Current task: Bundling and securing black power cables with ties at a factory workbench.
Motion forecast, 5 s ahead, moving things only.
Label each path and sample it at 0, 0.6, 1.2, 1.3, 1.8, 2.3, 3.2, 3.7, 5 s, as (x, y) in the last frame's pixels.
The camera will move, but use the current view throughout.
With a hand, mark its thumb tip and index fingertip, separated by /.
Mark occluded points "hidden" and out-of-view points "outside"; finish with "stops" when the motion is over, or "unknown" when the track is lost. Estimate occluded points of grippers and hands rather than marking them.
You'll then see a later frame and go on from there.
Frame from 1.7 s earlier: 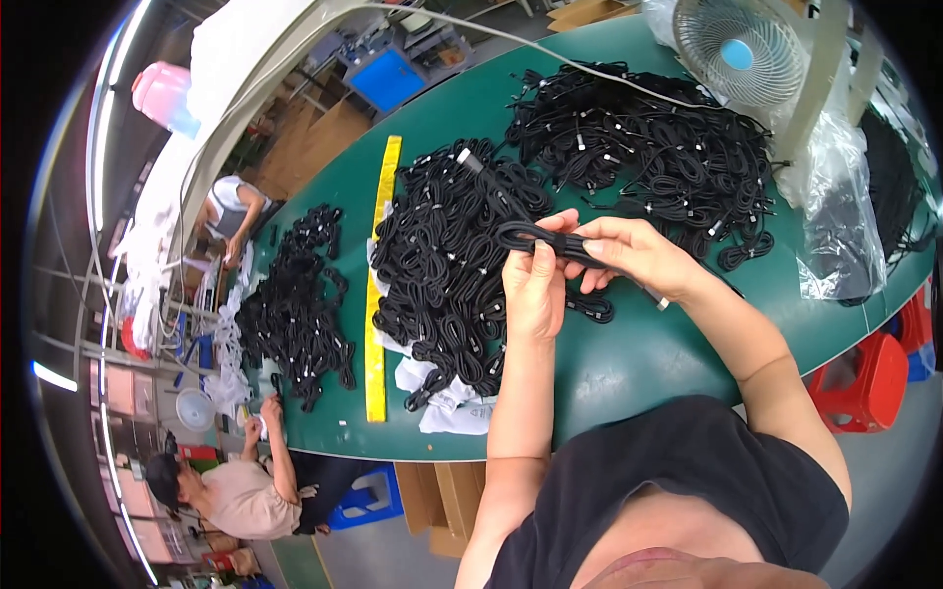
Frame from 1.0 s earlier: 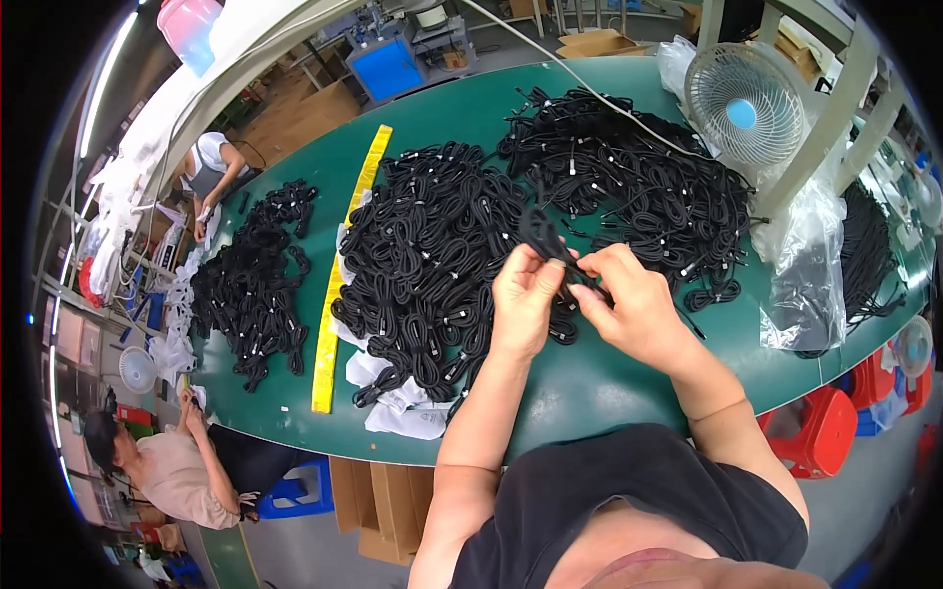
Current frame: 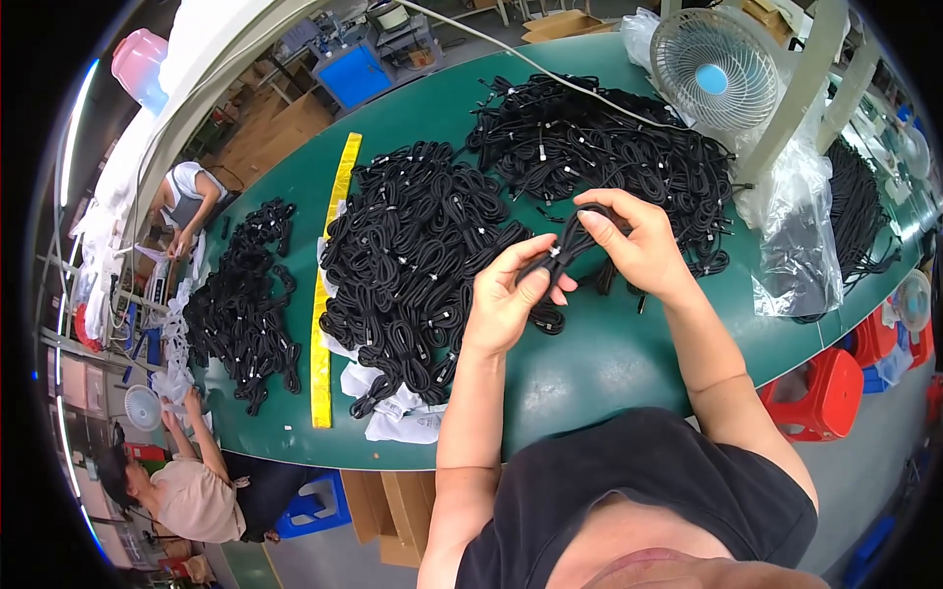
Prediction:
coiled black cable bundle: (563, 253) (516, 257) (541, 253) (514, 242) (543, 258) (579, 264) (597, 246) (546, 220) (465, 216)
coiled black cable bundle: hidden hidden hidden hidden hidden hidden hidden (621, 224) (560, 240)
left hand: (546, 272)/(553, 238) (491, 244)/(520, 227) (544, 261)/(543, 230) (515, 253)/(514, 221) (531, 257)/(553, 227) (555, 265)/(588, 264) (585, 277)/(576, 252) (524, 251)/(528, 235) (530, 251)/(531, 230)
right hand: (589, 219)/(584, 199) (557, 299)/(535, 288) (563, 270)/(566, 257) (566, 267)/(570, 251) (580, 246)/(585, 206) (600, 216)/(553, 209) (633, 157)/(601, 185) (636, 158)/(608, 168) (565, 231)/(562, 231)

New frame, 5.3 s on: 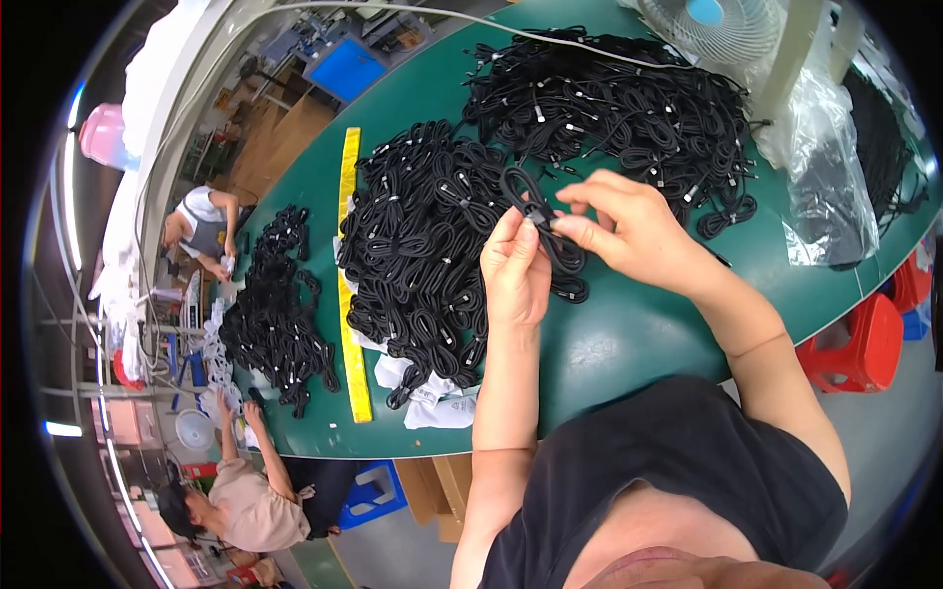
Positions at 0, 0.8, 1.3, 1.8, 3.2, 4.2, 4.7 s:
coiled black cable bundle: (538, 218) (524, 230) (519, 226) (539, 225) (503, 230) (544, 346) (565, 328)
left hand: (530, 224)/(532, 196) (529, 242)/(527, 208) (516, 232)/(512, 203) (545, 238)/(548, 211) (502, 240)/(512, 218) (571, 370)/(564, 322) (584, 350)/(582, 304)
right hand: (565, 231)/(569, 201) (571, 240)/(573, 229) (575, 249)/(587, 241) (578, 250)/(588, 239) (593, 201)/(595, 183) (621, 336)/(621, 325) (609, 334)/(609, 323)

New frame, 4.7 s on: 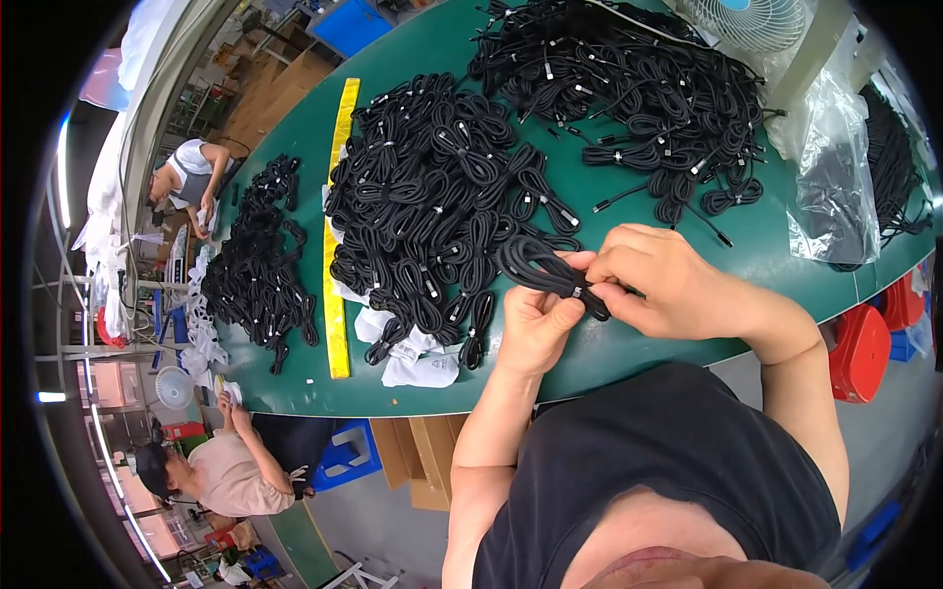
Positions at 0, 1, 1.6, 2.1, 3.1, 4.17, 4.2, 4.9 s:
coiled black cable bundle: (560, 283) (557, 249) (560, 269) (578, 251) (590, 260) (586, 267) (586, 267) (571, 251)
left hand: (578, 308)/(578, 261) (557, 256)/(561, 236) (506, 256)/(509, 257) (544, 260)/(539, 247) (565, 285)/(543, 248) (559, 285)/(539, 244) (559, 285)/(539, 244) (550, 259)/(528, 219)
right hand: (605, 294)/(607, 281) (597, 272)/(599, 241) (606, 275)/(598, 271) (615, 250)/(609, 242) (629, 266)/(622, 244) (624, 282)/(621, 251) (623, 283)/(620, 252) (612, 282)/(600, 262)

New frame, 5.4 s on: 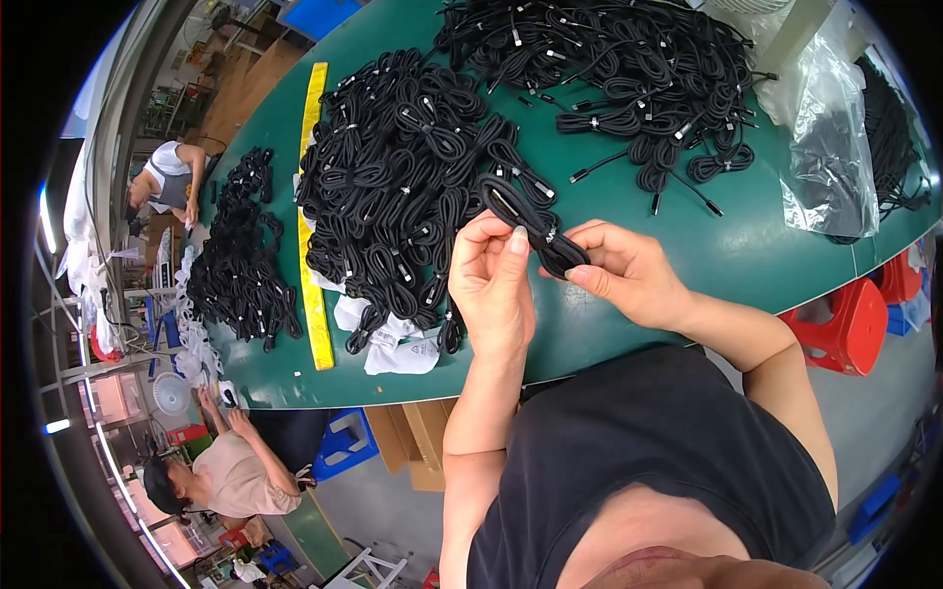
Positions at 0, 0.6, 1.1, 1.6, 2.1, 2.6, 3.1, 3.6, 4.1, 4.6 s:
coiled black cable bundle: (539, 228) (542, 227) (542, 223) (543, 226) (541, 239) (412, 152) hidden hidden hidden hidden
coiled black cable bundle: (595, 122) (595, 122) (595, 122) (595, 122) (595, 122) (598, 116) (460, 116) (463, 124) (464, 122) (522, 117)
left hand: (520, 239)/(505, 223) (523, 239)/(520, 222) (529, 232)/(520, 215) (502, 227)/(481, 195) (503, 234)/(504, 224) (451, 206)/(484, 194) (437, 116)/(443, 81) (450, 131)/(450, 99) (447, 128)/(453, 101) (525, 132)/(524, 109)
right hand: (576, 278)/(560, 251) (573, 270)/(567, 243) (567, 271)/(567, 243) (579, 256)/(567, 243) (581, 248)/(577, 234) (617, 135)/(616, 121) (545, 153)/(539, 119) (531, 166)/(537, 151) (556, 151)/(562, 138) (550, 156)/(557, 145)

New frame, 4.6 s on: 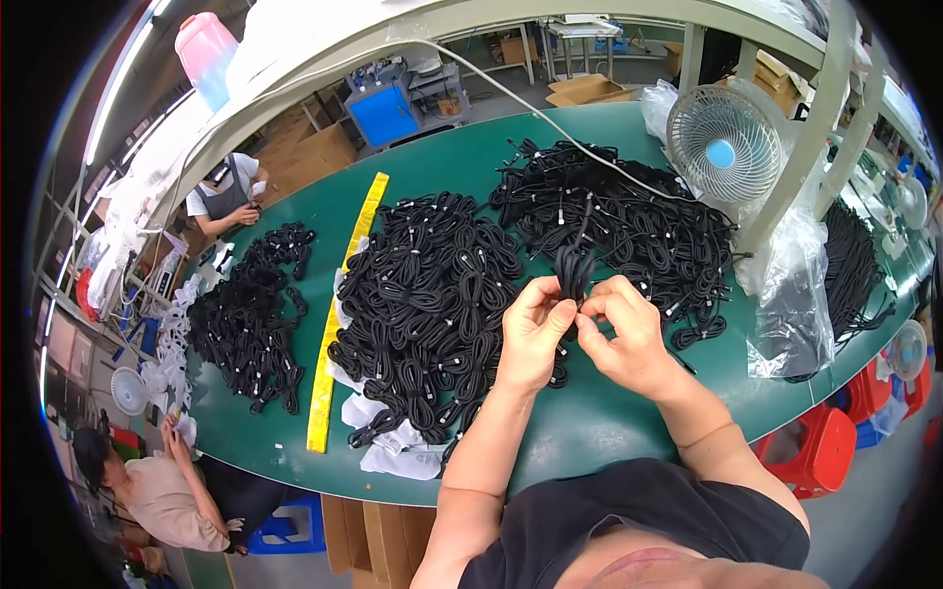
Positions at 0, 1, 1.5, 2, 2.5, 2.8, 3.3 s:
coiled black cable bundle: (572, 292) (567, 294) (547, 293) (556, 296) (550, 290) stops
left hand: (571, 303)/(571, 285) (537, 288)/(562, 275) (544, 300)/(553, 278) (560, 301)/(565, 285) (553, 300)/(563, 278) (536, 294)/(543, 256) (503, 275)/(512, 247)
right hand: (583, 322)/(590, 315) (603, 295)/(592, 265) (590, 305)/(594, 285) (591, 314)/(595, 305) (589, 315)/(592, 283) (592, 292)/(580, 272) (586, 306)/(597, 281)

